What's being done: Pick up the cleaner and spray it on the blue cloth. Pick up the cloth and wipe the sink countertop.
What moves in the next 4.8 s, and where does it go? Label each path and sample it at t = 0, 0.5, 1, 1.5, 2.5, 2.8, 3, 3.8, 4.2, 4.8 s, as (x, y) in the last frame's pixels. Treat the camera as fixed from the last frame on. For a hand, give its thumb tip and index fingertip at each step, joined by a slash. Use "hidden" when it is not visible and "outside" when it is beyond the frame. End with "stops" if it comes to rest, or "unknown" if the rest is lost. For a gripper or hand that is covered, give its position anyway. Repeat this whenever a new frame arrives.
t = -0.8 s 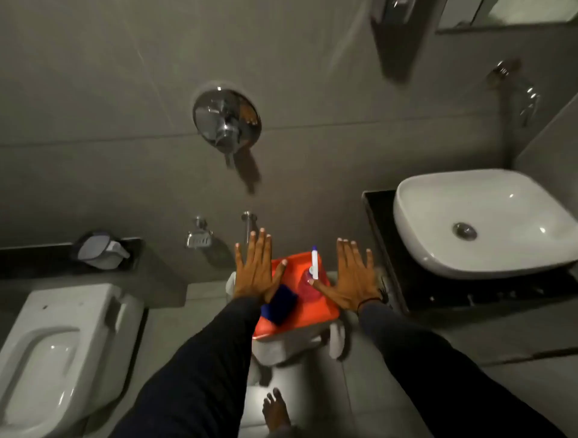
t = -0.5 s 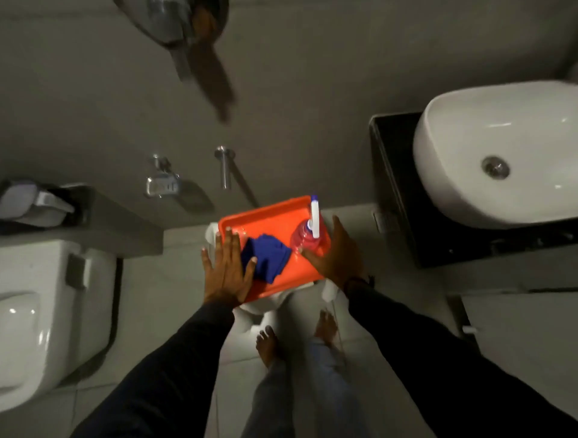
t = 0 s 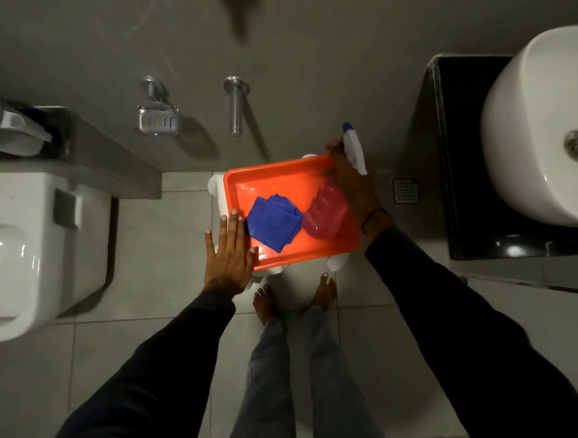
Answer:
pink spray bottle: (335, 194) (316, 283) (331, 237) (331, 201) (336, 201) stops
blue cloth: (274, 222) (274, 222) (274, 222) (274, 222) (296, 243) (383, 258) (456, 259) (485, 242) (504, 241) outside
left hand: (253, 247)/(239, 220) (256, 249)/(239, 221) (257, 249)/(239, 220) (259, 249)/(241, 218) (283, 253)/(290, 243) (379, 270)/(380, 257) (458, 272)/(450, 260) (530, 161)/(508, 147) (567, 165)/(548, 122) (558, 165)/(537, 125)
right hand: (332, 146)/(329, 150) (278, 246)/(286, 232) (309, 191)/(313, 182) (326, 184)/(340, 176) (316, 252)/(318, 244) (415, 268)/(423, 270) (494, 270)/(499, 276) (483, 287)/(494, 240) (519, 278)/(519, 240) outside

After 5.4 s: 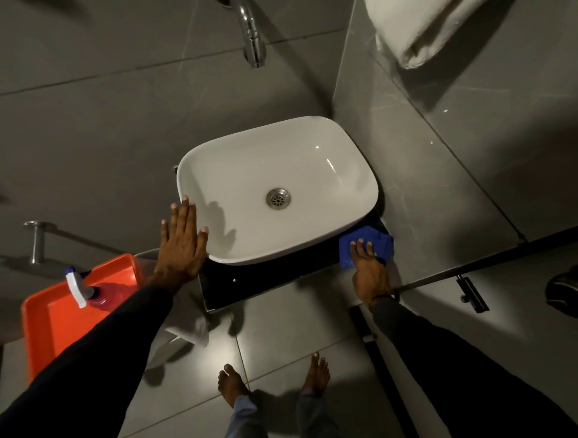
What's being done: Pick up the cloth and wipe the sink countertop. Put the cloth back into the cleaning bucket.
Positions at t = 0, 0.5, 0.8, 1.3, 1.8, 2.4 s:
blue cloth: (365, 247) (227, 296) (215, 299) (217, 302) (123, 351) (75, 325)
left hand: (202, 230)/(190, 206) (195, 235)/(183, 211) (197, 290)/(203, 296) (202, 313)/(202, 311) (105, 368)/(112, 361) (55, 340)/(63, 330)
right hand: (361, 267)/(356, 238) (219, 325)/(210, 292) (216, 315)/(212, 289) (232, 306)/(241, 304) (130, 355)/(149, 347) (96, 333)/(85, 335)

